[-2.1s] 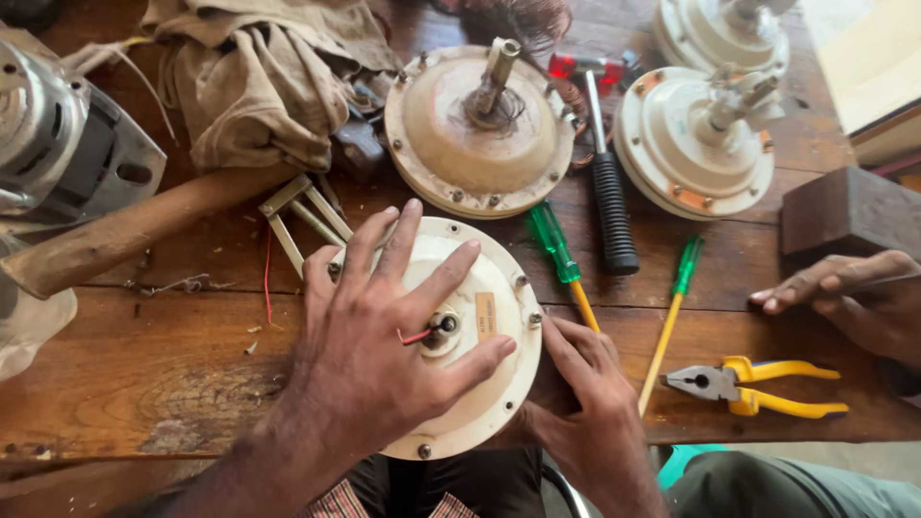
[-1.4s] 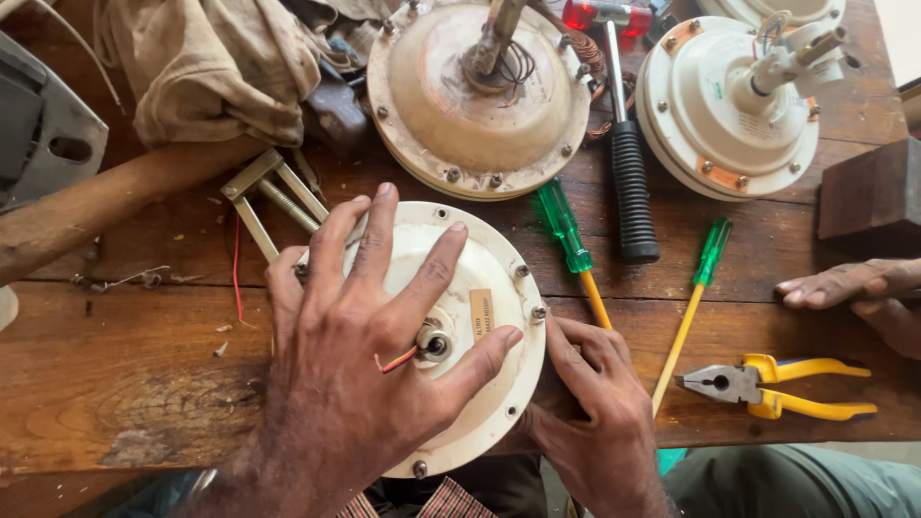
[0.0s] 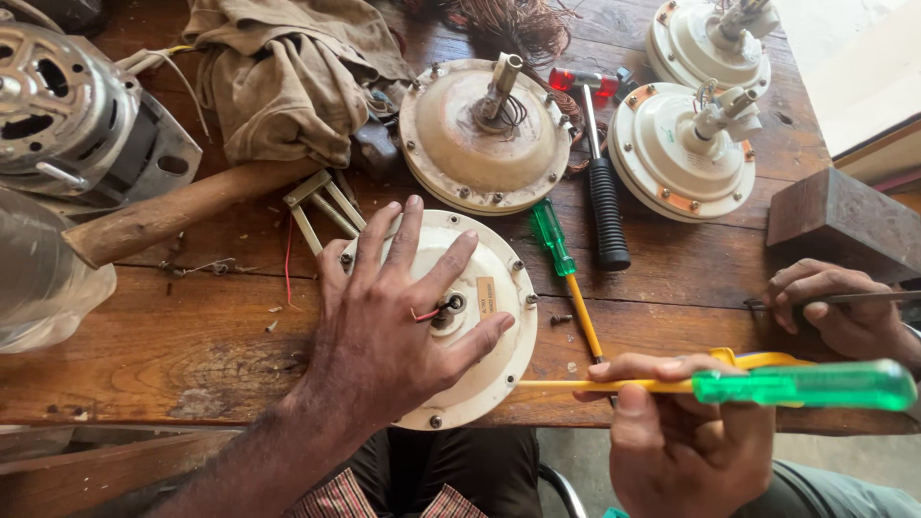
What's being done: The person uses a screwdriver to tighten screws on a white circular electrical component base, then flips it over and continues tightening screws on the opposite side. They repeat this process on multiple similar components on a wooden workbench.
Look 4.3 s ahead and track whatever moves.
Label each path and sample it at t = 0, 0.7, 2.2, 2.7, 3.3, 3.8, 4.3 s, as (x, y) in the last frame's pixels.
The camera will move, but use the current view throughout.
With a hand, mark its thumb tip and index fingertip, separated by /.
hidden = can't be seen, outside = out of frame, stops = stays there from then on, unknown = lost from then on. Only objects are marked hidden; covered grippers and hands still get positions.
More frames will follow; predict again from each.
white round fan motor housing with tan label: (429, 319) (442, 321) (447, 319) (441, 318) (448, 320) (441, 315) (438, 317)
thin yellow screwdriver with green handle: (712, 386) (618, 436) (575, 336) (565, 327) (583, 359) (567, 336) (548, 310)
left hand: (503, 331)/(462, 236) (513, 321)/(469, 231) (520, 322)/(477, 240) (516, 311)/(471, 234) (496, 335)/(470, 218) (471, 412)/(467, 255) (490, 405)/(461, 251)
right hand: (634, 381)/(678, 363) (574, 418)/(611, 391) (521, 400)/(573, 326) (511, 406)/(548, 323) (540, 399)/(559, 346) (456, 427)/(555, 257) (460, 430)/(542, 277)

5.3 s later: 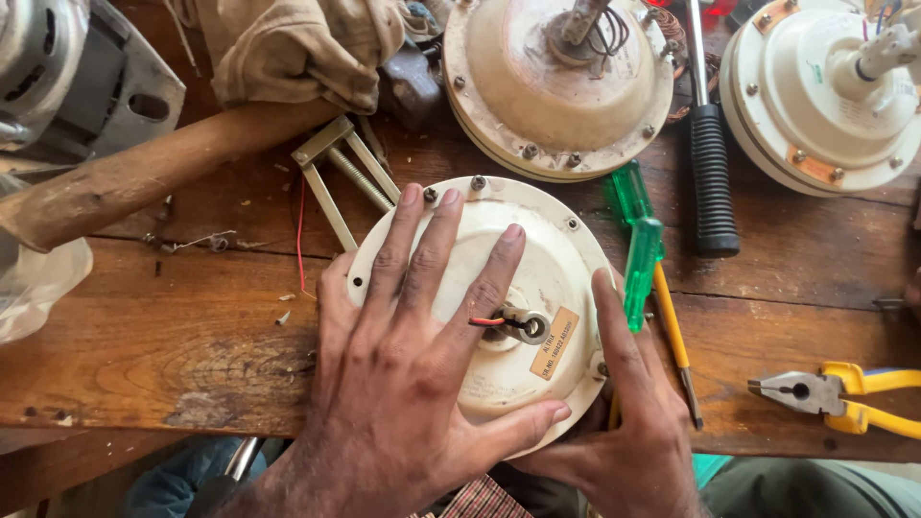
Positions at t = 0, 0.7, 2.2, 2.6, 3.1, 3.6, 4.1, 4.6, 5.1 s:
thin yellow screwdriver with green handle: (633, 324) (611, 464) outside (748, 282) (777, 326) stops
small dark screw: hidden (647, 319) (647, 319) (647, 319) hidden hidden hidden (561, 425) hidden
left hand: (554, 417)/(514, 230) (568, 397)/(485, 234) (568, 390)/(482, 226) (563, 401)/(489, 238) (565, 401)/(482, 242) (566, 398)/(482, 240) (536, 363)/(483, 237) stops
right hand: (502, 448)/(613, 279) outside/(654, 504) outside/(887, 465) (725, 312)/(769, 280) (639, 380)/(622, 361) (571, 427)/(561, 406) (551, 419)/(572, 399) (553, 430)/(571, 410) (545, 436)/(558, 411)

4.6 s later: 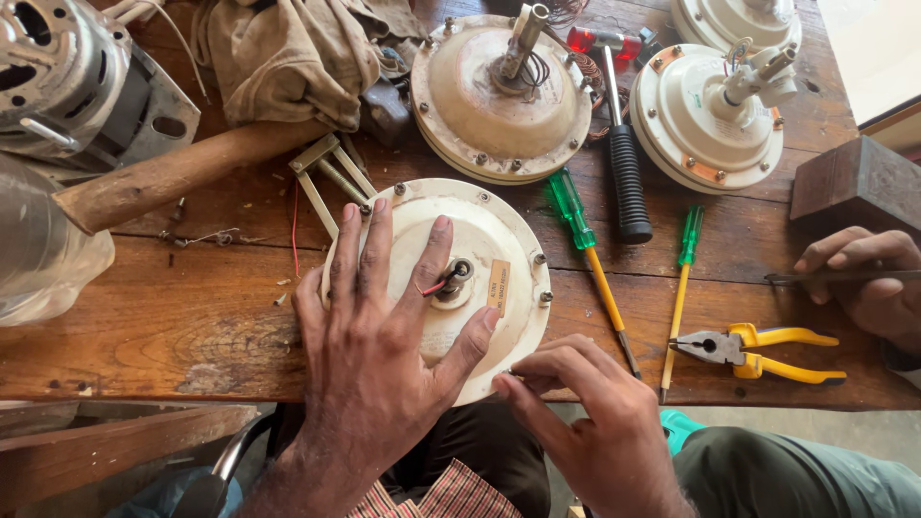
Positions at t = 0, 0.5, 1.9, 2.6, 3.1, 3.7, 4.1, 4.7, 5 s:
left hand: (489, 321)/(444, 224) (487, 321)/(444, 222) (491, 314)/(447, 219) (511, 352)/(459, 217) (513, 358)/(455, 222) (498, 362)/(462, 228) (509, 348)/(457, 217) (497, 358)/(461, 223) (494, 359)/(461, 224)
right hand: (506, 386)/(520, 367) (500, 392)/(509, 370) (506, 387)/(510, 367) (482, 390)/(566, 239) (491, 387)/(557, 252) (486, 385)/(557, 246) (489, 383)/(552, 249) (485, 383)/(553, 250) (482, 386)/(552, 248)

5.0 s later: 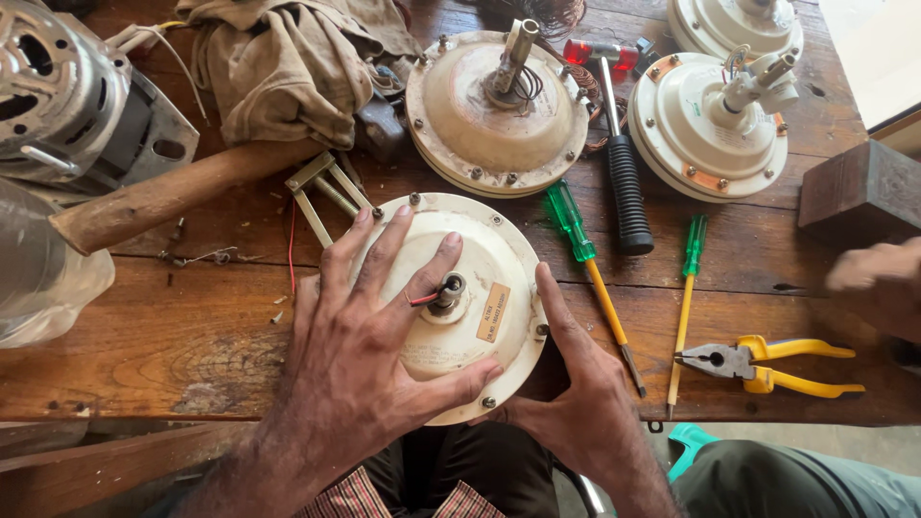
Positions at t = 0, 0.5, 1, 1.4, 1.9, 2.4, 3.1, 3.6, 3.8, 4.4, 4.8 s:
left hand: (491, 378)/(454, 241) (490, 371)/(456, 234) (496, 365)/(452, 233) (492, 367)/(447, 234) (479, 333)/(448, 221) (482, 325)/(455, 215) (490, 316)/(436, 225) (464, 311)/(409, 219) (179, 266)/(167, 246) (152, 271)/(159, 235) (402, 429)/(404, 423)
right hand: (481, 406)/(549, 263) (482, 401)/(545, 255) (483, 404)/(547, 262) (479, 410)/(542, 259) (482, 407)/(493, 387) (480, 403)/(490, 379) (510, 364)/(519, 352) (515, 368)/(524, 343) (546, 363)/(553, 328) (544, 384)/(550, 361) (434, 475)/(414, 433)

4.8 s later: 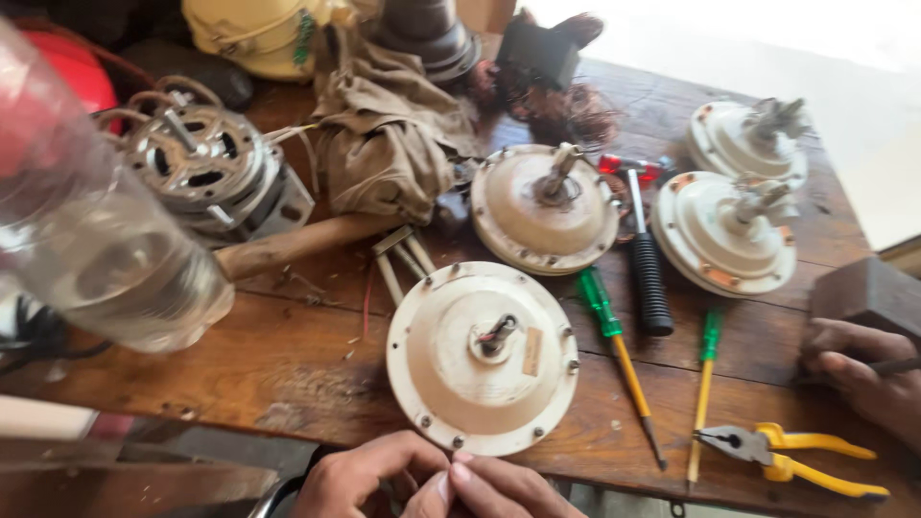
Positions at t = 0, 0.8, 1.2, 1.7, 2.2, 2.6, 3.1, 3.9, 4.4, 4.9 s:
small metal screw: hidden hidden (573, 418) (539, 447) hidden hidden hidden hidden hidden hidden
left hand: (449, 473)/(449, 470) (498, 364)/(439, 288) (523, 360)/(499, 288) (525, 377)/(510, 307) (524, 371)/(511, 308) (524, 368)/(513, 301) (522, 368)/(515, 298) (517, 370)/(518, 294) (517, 370)/(509, 299) (518, 364)/(505, 300)
right hand: outside/(461, 477) (805, 325)/(795, 323) (593, 451)/(581, 416) (567, 468)/(559, 443) (538, 461)/(542, 437) (524, 451)/(542, 437) (516, 450)/(537, 435) (522, 452)/(536, 422) (565, 411)/(583, 369) (877, 152)/(723, 196)

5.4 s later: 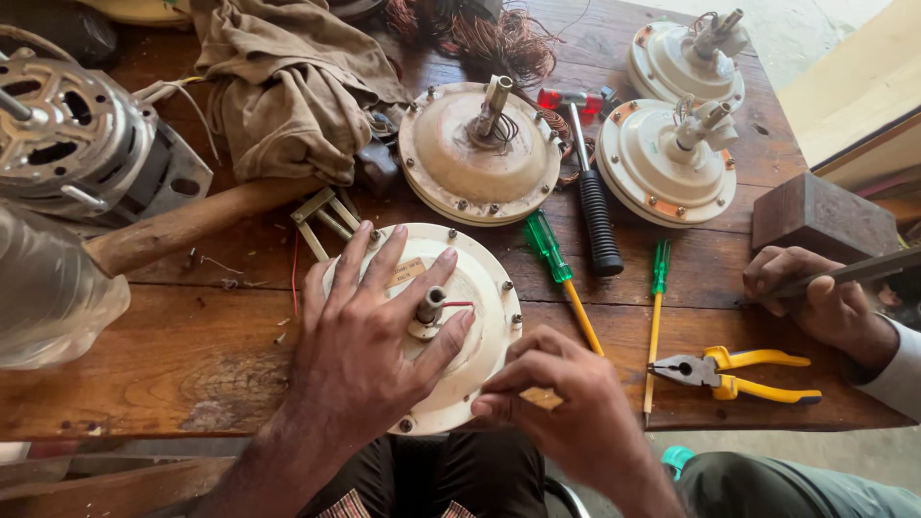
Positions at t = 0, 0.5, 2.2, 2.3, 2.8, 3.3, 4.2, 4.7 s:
small metal screw: hidden hidden hidden hidden (663, 335) (466, 402) hidden hidden
left hand: (462, 326)/(447, 258) (466, 319)/(443, 251) (389, 453)/(395, 436) (432, 483)/(439, 471) (440, 409)/(406, 355) (436, 321)/(413, 298) (437, 328)/(415, 286) (437, 329)/(421, 279)

